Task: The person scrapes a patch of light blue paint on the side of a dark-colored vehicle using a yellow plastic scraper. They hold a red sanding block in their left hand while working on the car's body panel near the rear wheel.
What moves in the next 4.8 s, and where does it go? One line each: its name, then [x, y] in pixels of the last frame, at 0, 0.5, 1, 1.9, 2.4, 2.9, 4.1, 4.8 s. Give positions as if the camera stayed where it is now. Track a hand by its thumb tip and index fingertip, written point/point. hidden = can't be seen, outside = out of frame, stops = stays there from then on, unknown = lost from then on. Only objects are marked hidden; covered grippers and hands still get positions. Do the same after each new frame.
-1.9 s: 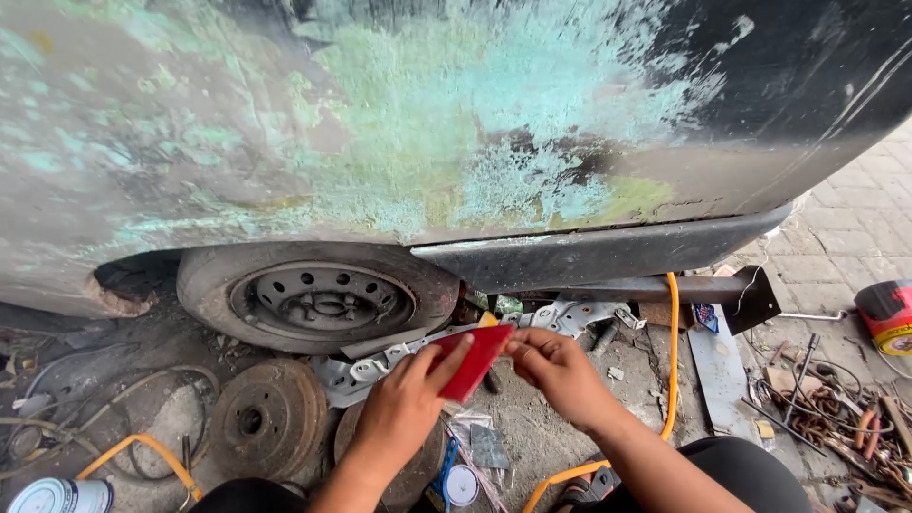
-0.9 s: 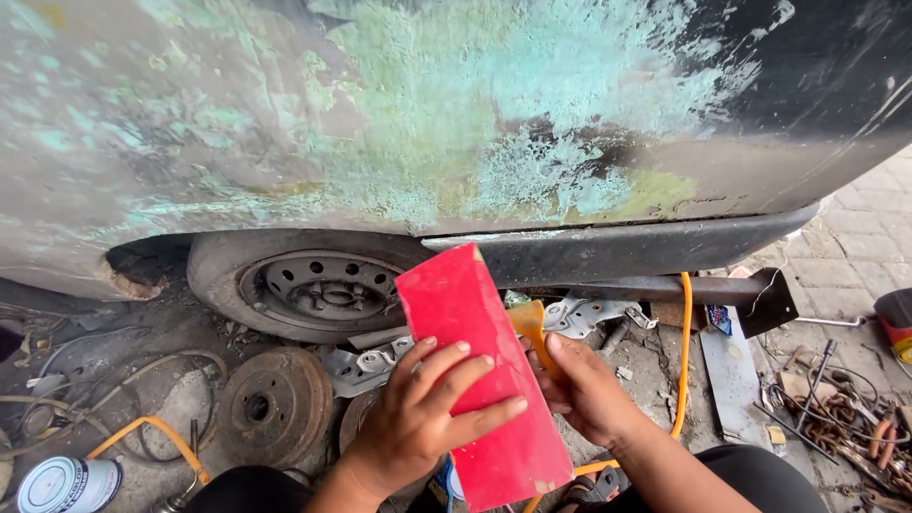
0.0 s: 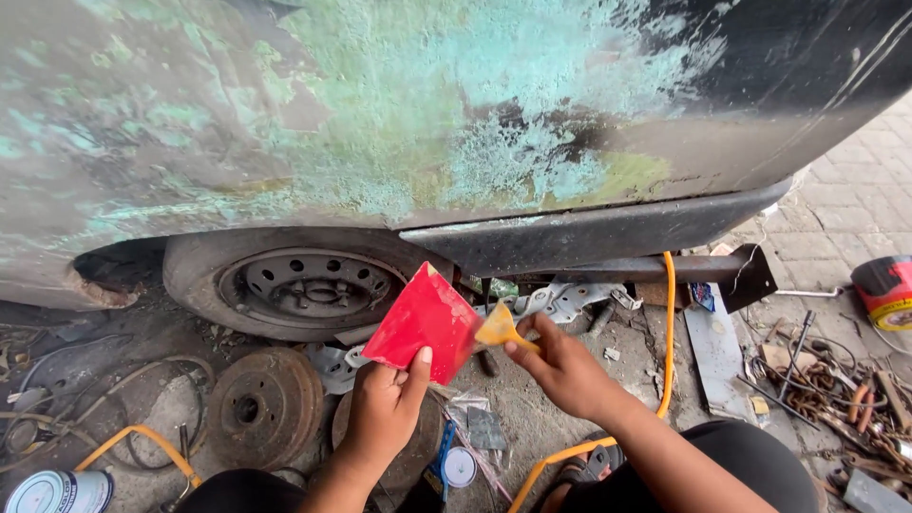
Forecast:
red flat rectangular block: [426, 326] [459, 347] [461, 354] [483, 347] [405, 325] [452, 341] [438, 294] [423, 298]
yellow plastic scraper: [502, 329] [490, 335] [490, 318] [502, 341] [472, 339] [522, 305] outside [581, 232]
left hand: [427, 360]/[427, 366] [452, 376]/[455, 360] [459, 376]/[457, 400] [467, 381]/[471, 331] [412, 354]/[423, 373] [424, 376]/[442, 323] [429, 320]/[440, 296] [429, 332]/[428, 301]
right hand: [509, 349]/[519, 345] [501, 343]/[509, 368] [512, 343]/[497, 312] [509, 349]/[494, 342] [503, 364]/[480, 333] [550, 330]/[520, 307] [676, 55]/outside [580, 272]/[578, 243]

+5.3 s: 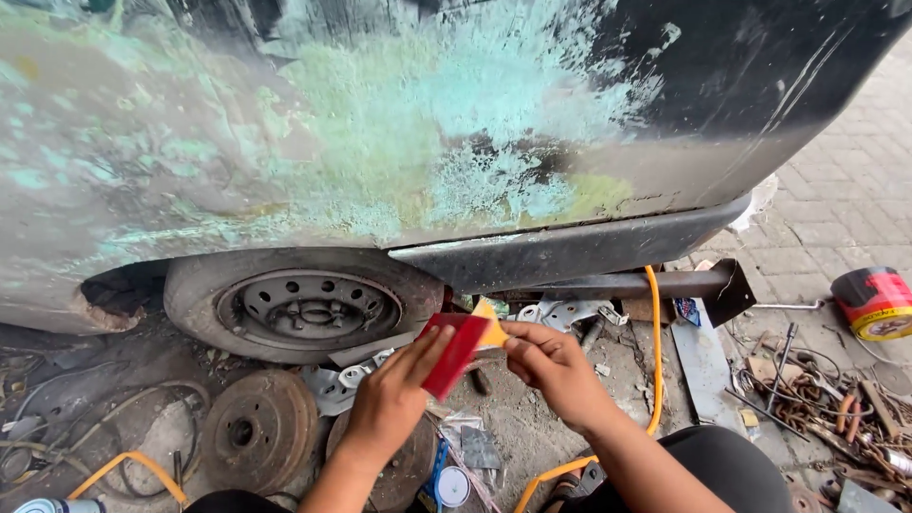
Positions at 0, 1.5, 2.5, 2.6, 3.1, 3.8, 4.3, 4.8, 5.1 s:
red flat rectangular block: [452, 353] [319, 302] [311, 310] [352, 320] [436, 330] [447, 360] [428, 342] [444, 360] [423, 329]
yellow plastic scraper: [490, 325] [402, 22] [419, 308] [441, 325] [498, 308] [479, 315] [466, 320] [486, 304] [499, 294]
left hand: [434, 376]/[444, 333] [317, 326]/[323, 310] [315, 342]/[328, 339] [354, 349]/[358, 358] [431, 365]/[422, 379] [421, 388]/[433, 336] [428, 368]/[420, 388] [419, 383]/[428, 338] [411, 363]/[417, 322]
right hand: [511, 346]/[490, 334] [427, 115]/[417, 35] [446, 323]/[427, 318] [461, 344]/[446, 341] [524, 333]/[507, 314] [475, 353]/[459, 363] [485, 356]/[476, 323] [468, 357]/[475, 376] [522, 322]/[505, 294]

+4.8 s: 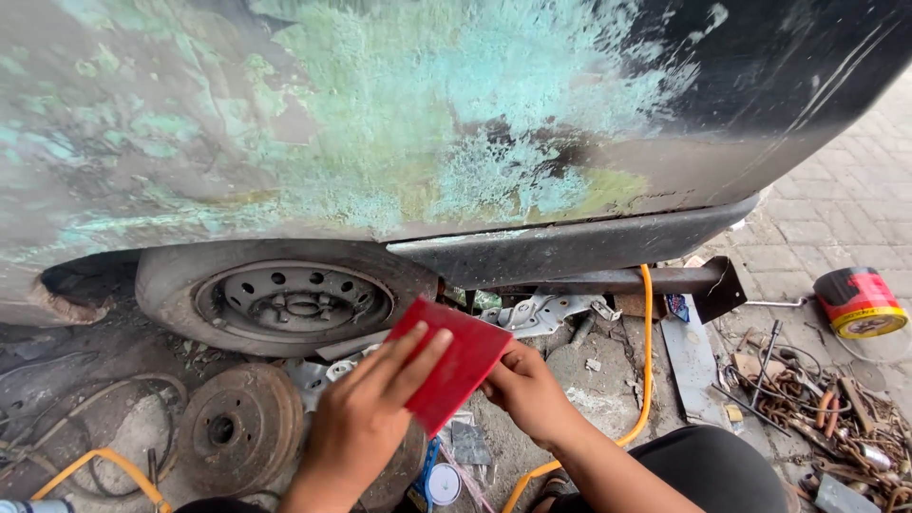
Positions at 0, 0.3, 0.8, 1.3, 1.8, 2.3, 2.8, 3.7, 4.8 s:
red flat rectangular block: [449, 363] [423, 328] [358, 338] [413, 327] [415, 327] [411, 327] [399, 324] stops
yellow plastic scraper: [493, 303] [507, 293] [466, 324] [624, 47] [564, 126] [571, 102] [462, 326] [452, 333] [521, 137]
left hand: [420, 386]/[435, 342] [411, 364]/[417, 321] [373, 374]/[363, 368] [400, 358]/[406, 311] [405, 361]/[407, 332] [404, 362]/[404, 337] [401, 359]/[395, 356] [396, 350]/[402, 365] [400, 348]/[395, 357]
right hand: [471, 357]/[479, 378] [532, 323]/[512, 292] [484, 343]/[468, 327] [619, 128]/[637, 66] [566, 186]/[575, 130] [564, 170]/[581, 113] [482, 342]/[468, 334] [480, 367]/[465, 331] [525, 197]/[527, 148]

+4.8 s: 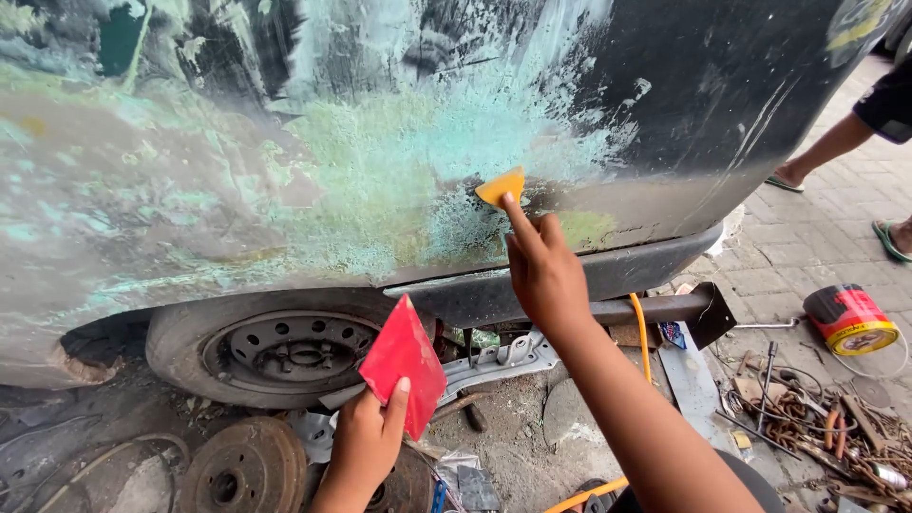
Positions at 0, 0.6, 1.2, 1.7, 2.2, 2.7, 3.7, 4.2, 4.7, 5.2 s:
red flat rectangular block: [403, 365] [392, 359] [396, 356] [442, 396] [442, 387] [426, 397] [459, 397] [445, 373] [458, 355] [447, 336]
yellow plastic scraper: [503, 190] [487, 232] [547, 249] [475, 380] [491, 340] [465, 378] [494, 381] [612, 139] [622, 144] [513, 325]
left hand: [404, 388]/[399, 399] [395, 383]/[395, 368] [399, 378]/[397, 358] [434, 415]/[439, 372] [439, 410]/[421, 438] [421, 410]/[428, 369] [447, 432]/[453, 371] [445, 396]/[431, 385] [466, 381]/[454, 370] [451, 366]/[444, 370]
right hand: [511, 241]/[509, 199] [512, 275]/[496, 243] [546, 290]/[551, 256] [492, 387]/[473, 383] [514, 373]/[502, 337] [486, 391]/[473, 380] [483, 388]/[466, 377] [619, 190]/[622, 149] [618, 196]/[626, 157] [541, 340]/[517, 326]

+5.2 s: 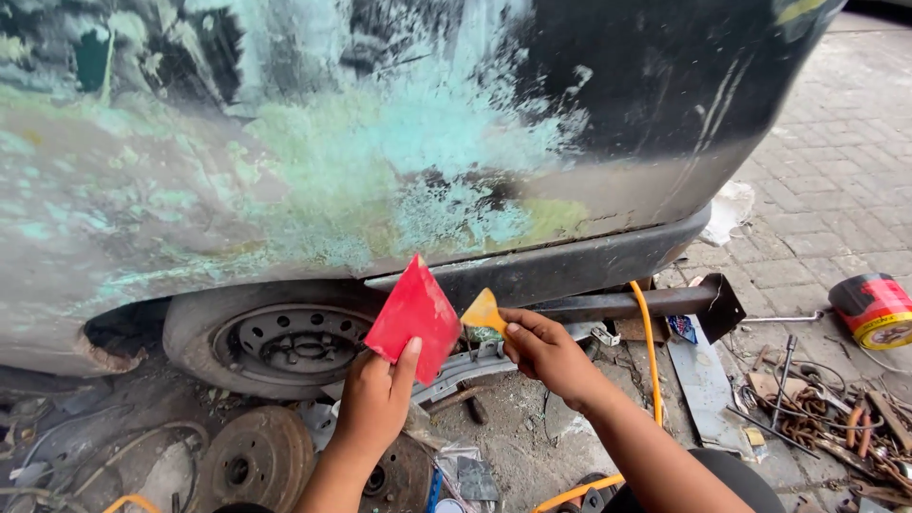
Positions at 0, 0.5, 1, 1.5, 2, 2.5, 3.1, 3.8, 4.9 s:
red flat rectangular block: [415, 321] [433, 356] [385, 346] [427, 362] [391, 354] [422, 356] [393, 345] [356, 334] [398, 357]
yellow plastic scraper: [484, 312] [449, 311] [429, 322] [455, 340] [432, 345] [461, 320] [491, 67] [449, 163] [445, 347]
left hand: [415, 348]/[414, 353] [411, 385]/[419, 337] [386, 372]/[396, 395] [408, 395]/[410, 346] [392, 381]/[385, 411] [398, 394]/[408, 341] [391, 372]/[382, 386] [361, 359]/[361, 342] [401, 378]/[383, 339]
right hand: [510, 326]/[490, 314] [478, 328]/[452, 327] [455, 358]/[437, 327] [474, 346]/[453, 344] [456, 376]/[443, 347] [485, 334]/[465, 330] [499, 135]/[505, 80] [462, 214]/[456, 174] [464, 353]/[443, 348]

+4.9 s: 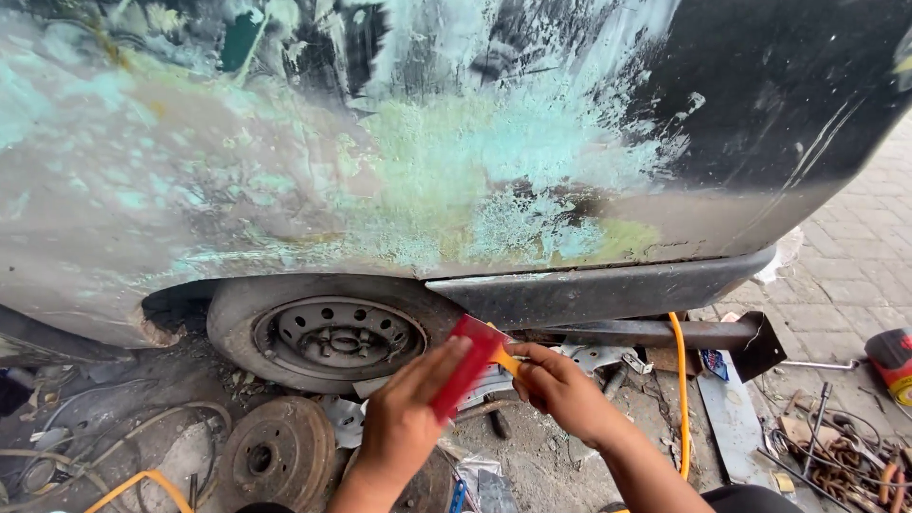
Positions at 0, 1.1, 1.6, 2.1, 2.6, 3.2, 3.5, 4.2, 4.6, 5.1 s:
red flat rectangular block: [466, 365] [485, 394] [464, 372] [480, 392] [455, 363] [437, 355] [416, 344] [413, 338] [417, 338] [466, 376]
yellow plastic scraper: [504, 359] [497, 340] [514, 328] [594, 251] [686, 161] [626, 235] [613, 242] [534, 242] [522, 251] [497, 360]
left hand: [462, 386]/[458, 345] [490, 422]/[483, 368] [460, 391]/[443, 417] [460, 401]/[482, 368] [448, 387]/[439, 383] [437, 381]/[428, 386] [418, 369]/[410, 367] [416, 363]/[414, 358] [418, 361]/[420, 358] [461, 391]/[472, 352]
right hand: [524, 368]/[501, 360] [512, 373]/[488, 376] [534, 366]/[531, 328] [497, 376]/[495, 400] [682, 208]/[695, 172] [603, 270]/[627, 244] [599, 278]/[617, 251] [520, 288]/[539, 249] [521, 297]/[526, 259] [513, 377]/[502, 363]

